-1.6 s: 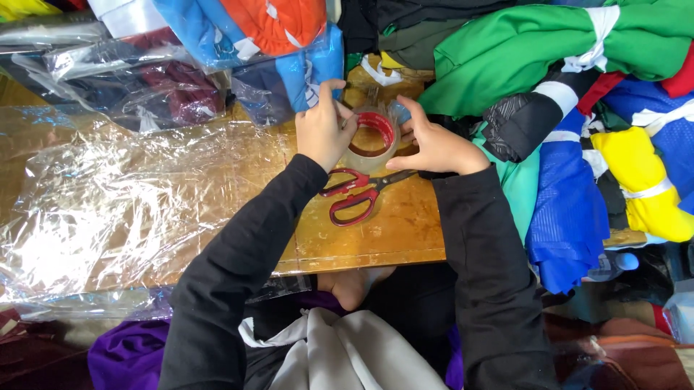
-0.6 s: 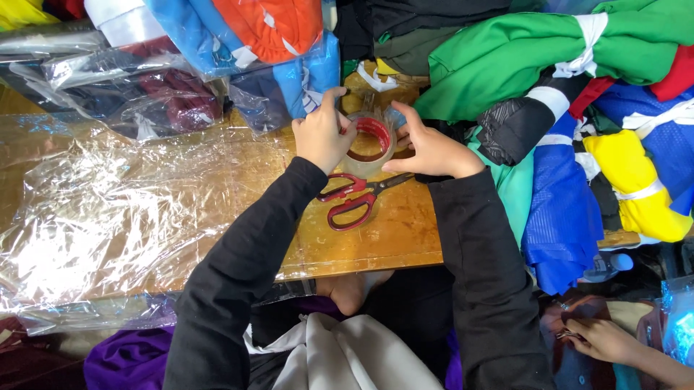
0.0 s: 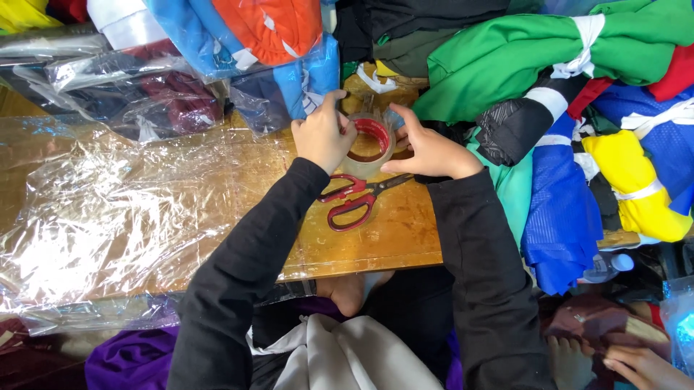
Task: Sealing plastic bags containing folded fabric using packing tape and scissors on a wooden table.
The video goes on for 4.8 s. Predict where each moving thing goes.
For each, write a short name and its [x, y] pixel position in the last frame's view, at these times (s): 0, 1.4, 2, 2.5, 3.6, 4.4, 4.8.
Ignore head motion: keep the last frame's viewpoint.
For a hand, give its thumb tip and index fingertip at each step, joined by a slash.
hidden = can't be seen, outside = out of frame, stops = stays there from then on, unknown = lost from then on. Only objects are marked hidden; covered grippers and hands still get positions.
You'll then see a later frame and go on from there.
clear packing tape roll with red core: [367, 142] [367, 137] [364, 136] [361, 136] [360, 136] [356, 135] [358, 130]
crumpled wad of clear tape: [395, 118] [395, 118] [402, 113] [412, 82] [395, 94] stops
left hand: [347, 128]/[343, 99] [353, 116]/[337, 97] [342, 128]/[332, 112] [323, 139]/[312, 116] [315, 144]/[322, 140] [317, 142]/[313, 123] [318, 142]/[314, 136]
right hand: [382, 172]/[392, 103] [383, 163]/[390, 99] [398, 120]/[407, 109] [419, 110]/[416, 93] [402, 149]/[384, 109] [363, 172]/[385, 94] [360, 164]/[389, 93]

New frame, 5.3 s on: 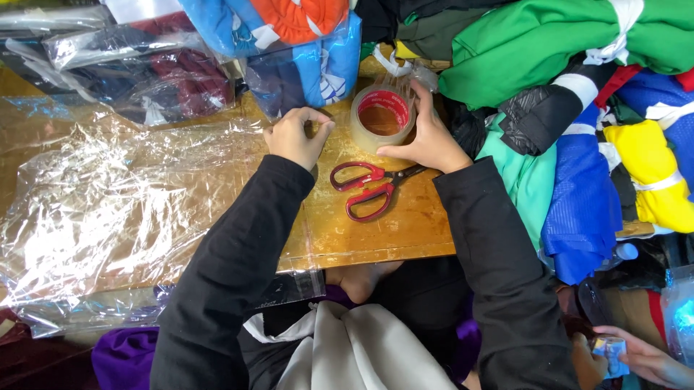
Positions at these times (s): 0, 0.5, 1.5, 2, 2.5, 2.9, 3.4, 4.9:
clear packing tape roll with red core: [383, 117] [392, 103] [384, 109] stops
red-handled scissors: [375, 186] [375, 186] [369, 190] [373, 115] [322, 81] [331, 77] [333, 82] [325, 91]
left hand: [327, 123]/[326, 124] [332, 134]/[331, 133] [322, 138]/[315, 136] [319, 135]/[317, 136] [316, 137]/[316, 141] [316, 139]/[316, 143] stops
right hand: [373, 157]/[410, 82] [377, 134]/[413, 84] [348, 212]/[344, 180] [351, 129]/[358, 97] [319, 102]/[310, 42] [326, 95]/[322, 45] [325, 67]/[325, 52] [312, 73]/[323, 63]

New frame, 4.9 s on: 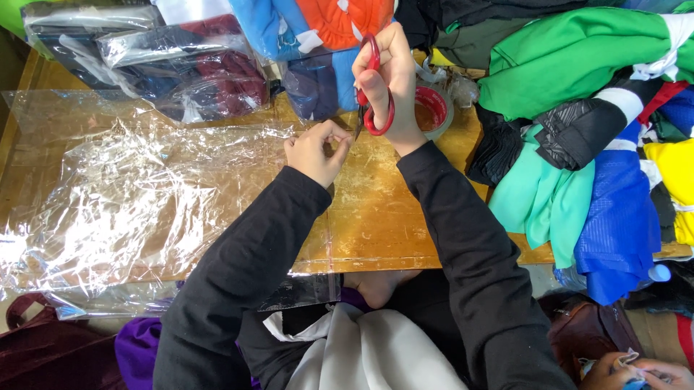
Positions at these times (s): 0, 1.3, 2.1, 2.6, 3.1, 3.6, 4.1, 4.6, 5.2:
red-handled scissors: [370, 93] [368, 98] [369, 104] [345, 120] [324, 222] [373, 207] [388, 205] stops
left hand: [343, 141]/[345, 146] [343, 140]/[346, 144] [345, 137]/[344, 142] [330, 130]/[328, 119] [317, 106]/[312, 98] [338, 120]/[309, 86] [388, 113]/[375, 75] [391, 105]/[383, 68] [387, 110]/[384, 69]
right hand: [364, 75]/[370, 65] [363, 77]/[364, 71] [359, 77]/[366, 86] [322, 133]/[330, 102] [295, 255]/[313, 213] [372, 233]/[351, 180] [453, 133]/[473, 128] [413, 142]/[416, 106] [396, 144]/[407, 96]

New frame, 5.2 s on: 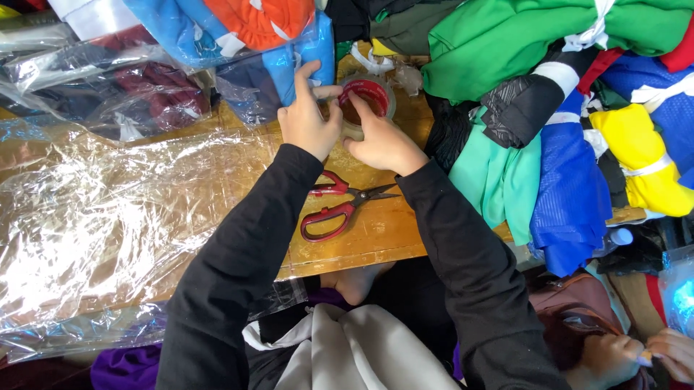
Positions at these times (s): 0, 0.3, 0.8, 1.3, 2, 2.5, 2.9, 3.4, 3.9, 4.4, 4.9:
red-handled scissors: [342, 204] [342, 204] [342, 204] [342, 204] [342, 204] [342, 204] [342, 204] [342, 204] [342, 204] [325, 197] [363, 131]
left hand: [329, 107]/[319, 66] [328, 107]/[319, 68] [330, 106]/[322, 67] [313, 103]/[315, 82] [312, 128]/[309, 106] [308, 131]/[301, 112] [311, 129]/[303, 111] [316, 134]/[308, 95] [305, 122]/[302, 103] [314, 130]/[302, 106] [312, 122]/[307, 117]
right hand: [344, 141]/[350, 91] [348, 136]/[344, 88] [352, 140]/[343, 90] [344, 134]/[346, 87] [343, 134]/[348, 98] [342, 137]/[362, 86] [277, 215]/[272, 212] [262, 205]/[261, 178] [271, 198]/[287, 185] [318, 226]/[323, 177] [352, 124]/[353, 99]

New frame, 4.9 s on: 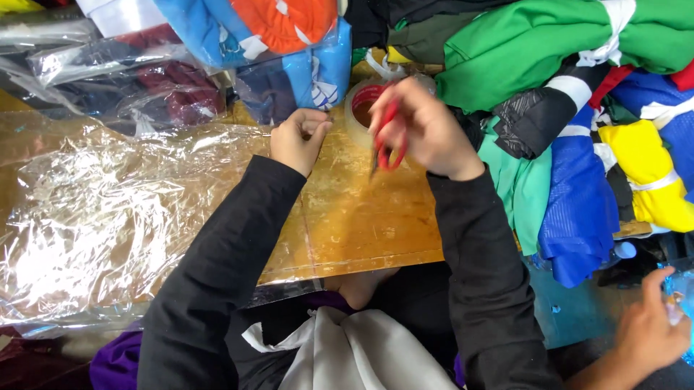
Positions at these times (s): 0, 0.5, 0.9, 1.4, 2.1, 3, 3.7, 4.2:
red-handled scissors: [386, 138] [425, 123] [374, 120] [347, 149] [346, 142] [340, 97] [293, 101] [298, 102]
left hand: [327, 126]/[322, 121] [331, 128]/[330, 131] [327, 125]/[327, 125] [331, 127]/[327, 124] [330, 141]/[327, 139] [323, 134]/[321, 136] stops
right hand: [374, 131]/[375, 105] [456, 112]/[444, 106] [399, 115]/[388, 91] [355, 141]/[374, 137] [358, 136]/[374, 130] [357, 96]/[350, 57] [323, 85]/[318, 75] [324, 81]/[320, 72]

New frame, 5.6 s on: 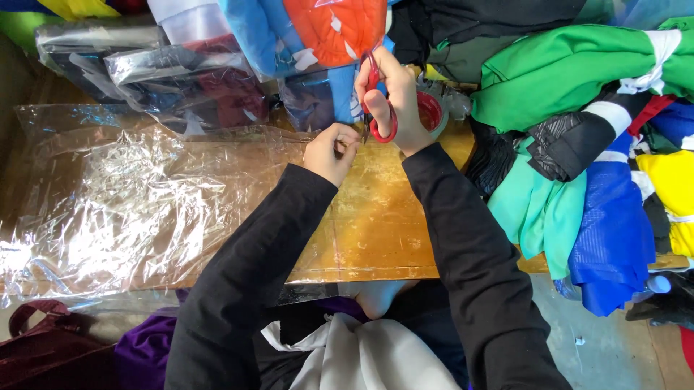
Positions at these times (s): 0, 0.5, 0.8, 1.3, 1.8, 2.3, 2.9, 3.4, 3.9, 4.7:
red-handled scissors: [375, 102] [377, 105] [377, 105] [377, 106] [375, 109] [365, 115] [401, 192] stops
left hand: [353, 144]/[356, 139] [354, 143]/[355, 138] [352, 140]/[355, 136] [352, 141]/[353, 135] [353, 142]/[354, 137] [340, 121]/[338, 118] [359, 135]/[324, 89] [410, 143]/[386, 85] [411, 152]/[395, 104] [406, 148]/[402, 103]
right hand: [370, 91]/[363, 91] [373, 94]/[366, 91] [373, 92]/[365, 89] [377, 94]/[367, 87] [372, 86]/[369, 102] [352, 99]/[352, 110] [400, 179]/[395, 163] [421, 132]/[428, 125] [425, 130]/[424, 130] [432, 128]/[421, 129]

